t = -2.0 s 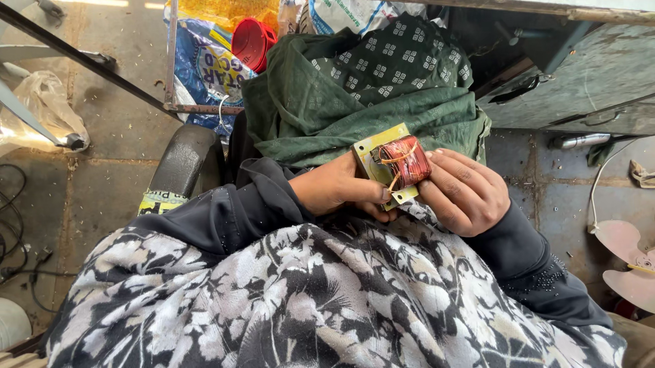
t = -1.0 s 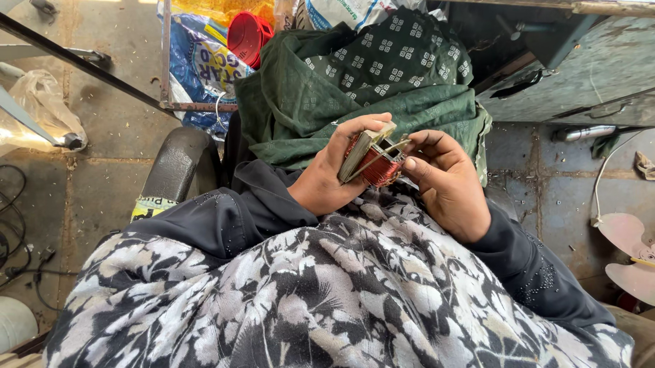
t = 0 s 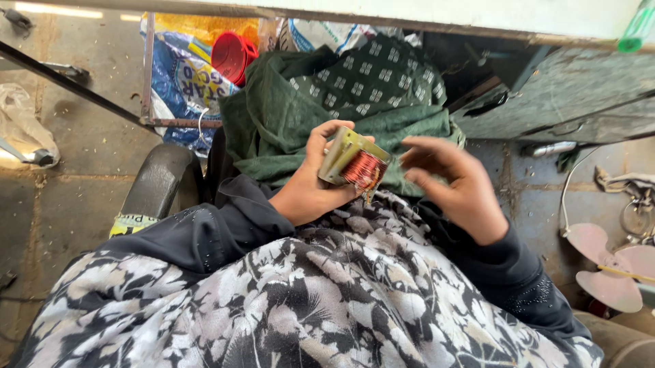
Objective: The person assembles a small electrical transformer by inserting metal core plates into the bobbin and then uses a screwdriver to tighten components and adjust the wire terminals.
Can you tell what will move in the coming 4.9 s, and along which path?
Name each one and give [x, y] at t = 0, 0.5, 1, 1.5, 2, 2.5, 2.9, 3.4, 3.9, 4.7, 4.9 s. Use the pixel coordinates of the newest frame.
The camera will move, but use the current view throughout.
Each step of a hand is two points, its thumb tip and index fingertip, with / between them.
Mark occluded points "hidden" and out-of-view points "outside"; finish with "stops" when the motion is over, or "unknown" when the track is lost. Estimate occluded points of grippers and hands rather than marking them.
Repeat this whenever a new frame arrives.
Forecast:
small transformer with copper coil: [354, 164] [330, 166] [327, 160] [326, 165] [326, 176] [328, 172] [322, 171] [322, 172] [309, 165] [301, 149] [307, 152]
green and yellow handled screwdriver: hidden outside [483, 63] [503, 56] outside [564, 125] [538, 120] [448, 106] [445, 113] [439, 129] [387, 194]
round black plastic part: hidden hidden hidden outside outside [544, 98] [510, 102] hidden hidden hidden hidden
left hand: [359, 190]/[352, 128] [309, 155]/[346, 141] [301, 144]/[341, 140] [303, 149]/[342, 157] [309, 162]/[339, 169] [312, 158]/[343, 170] [304, 156]/[337, 163] [304, 154]/[337, 167] [291, 148]/[325, 160] [276, 132]/[321, 143] [286, 139]/[330, 152]
right hand: [415, 171]/[414, 140] outside [490, 89]/[493, 72] [484, 64]/[502, 59] outside [556, 111]/[563, 106] [532, 113]/[533, 111] [435, 115]/[437, 112] [402, 45]/[407, 38] [435, 144]/[432, 112] [394, 209]/[373, 169]

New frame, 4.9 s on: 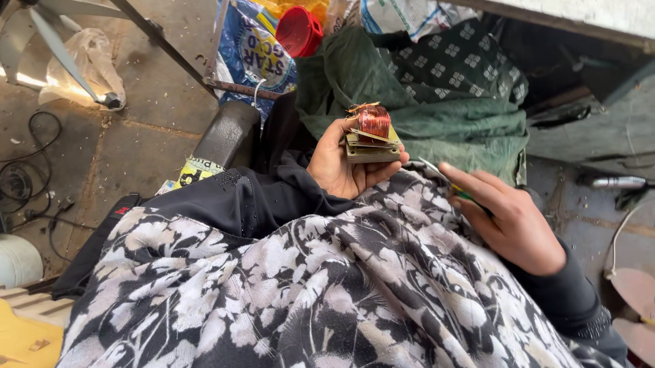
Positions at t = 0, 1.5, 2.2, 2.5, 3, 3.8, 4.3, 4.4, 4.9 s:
small transformer with copper coil: [372, 134] [376, 146] [387, 150] [397, 161] [405, 171] [394, 155] [390, 156] [381, 151] [367, 143]
green and yellow handled screwdriver: [454, 188] [416, 168] [433, 176] [436, 153] [439, 149] [439, 152] [447, 161] [445, 167] [442, 181]
left hand: [352, 117]/[395, 137] [370, 138]/[388, 141] [372, 133]/[403, 150] [381, 155]/[404, 137] [394, 179]/[413, 133] [385, 165]/[396, 120] [380, 155]/[400, 126] [370, 139]/[402, 139] [355, 128]/[394, 142]
right hand: [458, 205]/[445, 160] [434, 193]/[419, 163] [425, 187]/[432, 159] [428, 171]/[418, 151] [430, 164]/[422, 150] [427, 173]/[424, 160] [430, 181]/[427, 166] [432, 187]/[426, 168] [447, 198]/[432, 164]

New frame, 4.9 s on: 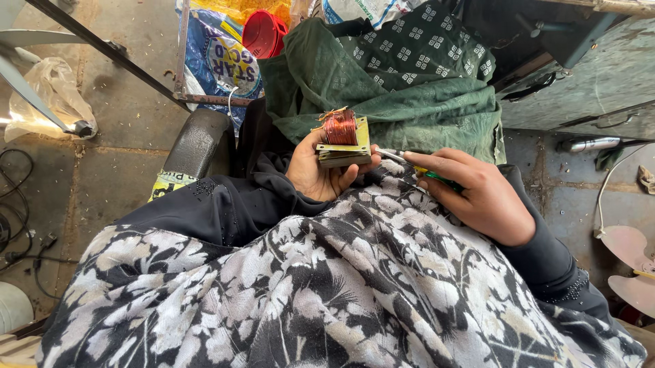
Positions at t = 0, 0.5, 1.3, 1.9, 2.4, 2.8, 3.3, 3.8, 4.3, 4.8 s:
green and yellow handled screwdriver: [418, 169] [411, 169] [403, 161] [402, 160] [409, 159] [401, 164] [400, 163] [394, 163] stops
right hand: [424, 185]/[406, 153] [419, 185]/[399, 153] [424, 183]/[399, 156] [420, 181]/[398, 154] [426, 181]/[405, 151] [418, 183]/[397, 156] [418, 185]/[396, 157] [411, 184]/[390, 153] stops

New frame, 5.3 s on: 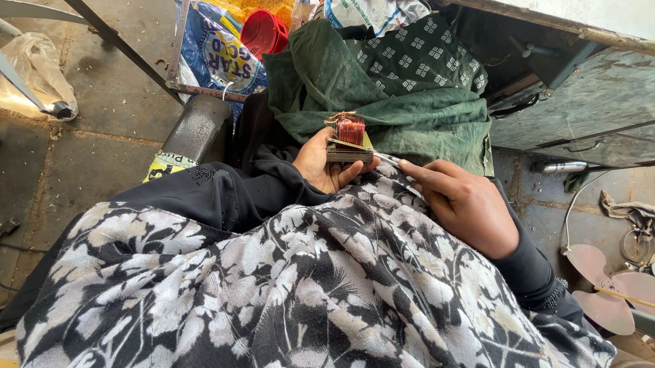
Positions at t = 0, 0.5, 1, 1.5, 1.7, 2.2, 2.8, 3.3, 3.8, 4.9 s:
small transformer with copper coil: [350, 140] [351, 140] [359, 149] [359, 153] [372, 153] [376, 156] [377, 160] [373, 164] [377, 175] [375, 173]
green and yellow handled screwdriver: [403, 168] [397, 162] [399, 159] [400, 153] [418, 163] [411, 164] [416, 151] [416, 154] [416, 157] [407, 166]
left hand: [334, 126]/[366, 142] [336, 124]/[369, 144] [349, 131]/[380, 151] [352, 130]/[383, 154] [355, 141]/[384, 136] [346, 119]/[385, 123] [361, 134]/[385, 123] [351, 123]/[390, 127] [363, 139]/[395, 139] [372, 154]/[391, 136]
right hand: [421, 190]/[399, 161] [416, 185]/[396, 156] [414, 179]/[398, 152] [413, 175]/[399, 145] [415, 175]/[408, 145] [410, 173]/[401, 164] [409, 167]/[404, 154] [404, 173]/[403, 150] [401, 177]/[405, 163] [399, 181]/[395, 172]

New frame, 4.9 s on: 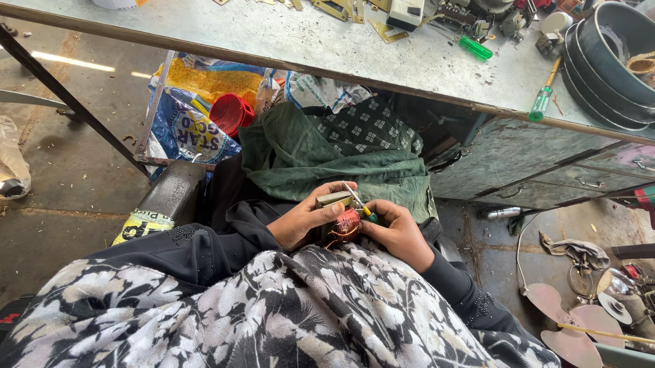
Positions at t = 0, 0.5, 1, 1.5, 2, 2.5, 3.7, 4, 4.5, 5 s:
small transformer with copper coil: [340, 218] [345, 207] [348, 207] [351, 207] [351, 203] [357, 206] stops
green and yellow handled screwdriver: [366, 211] [372, 194] [370, 195] [370, 193] [371, 192] [377, 191] [389, 189] [390, 190] [387, 187] [384, 188]
left hand: [335, 200]/[351, 186] [323, 175]/[355, 182] [340, 187]/[349, 177] [346, 204]/[351, 176] [339, 208]/[351, 176] [346, 223]/[356, 175] [342, 199]/[365, 182] [344, 198]/[366, 183] [344, 197]/[362, 180] [343, 198]/[358, 178]
right hand: [361, 224]/[357, 216] [366, 210]/[359, 203] [365, 205]/[357, 199] [364, 204]/[356, 197] [366, 206]/[359, 197] [373, 207]/[365, 195] [376, 199]/[375, 191] stops

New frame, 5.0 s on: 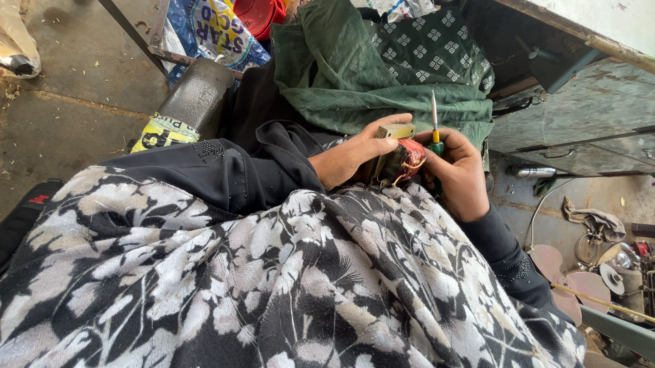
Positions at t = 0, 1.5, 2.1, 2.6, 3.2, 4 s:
small transformer with copper coil: [397, 155] [396, 148] [391, 133] [399, 146] stops
green and yellow handled screwdriver: [436, 137] [423, 137] [413, 142] [416, 147] [433, 145] [454, 159]
left hand: [388, 142]/[407, 120] [383, 172]/[398, 110] [380, 165]/[385, 97] [393, 166]/[392, 108] [385, 145]/[397, 139] [391, 175]/[402, 115]
right hand: [423, 150]/[420, 139] [413, 152]/[409, 139] [389, 173]/[401, 128] [417, 177]/[413, 136] [434, 160]/[422, 145] [430, 162]/[442, 153]

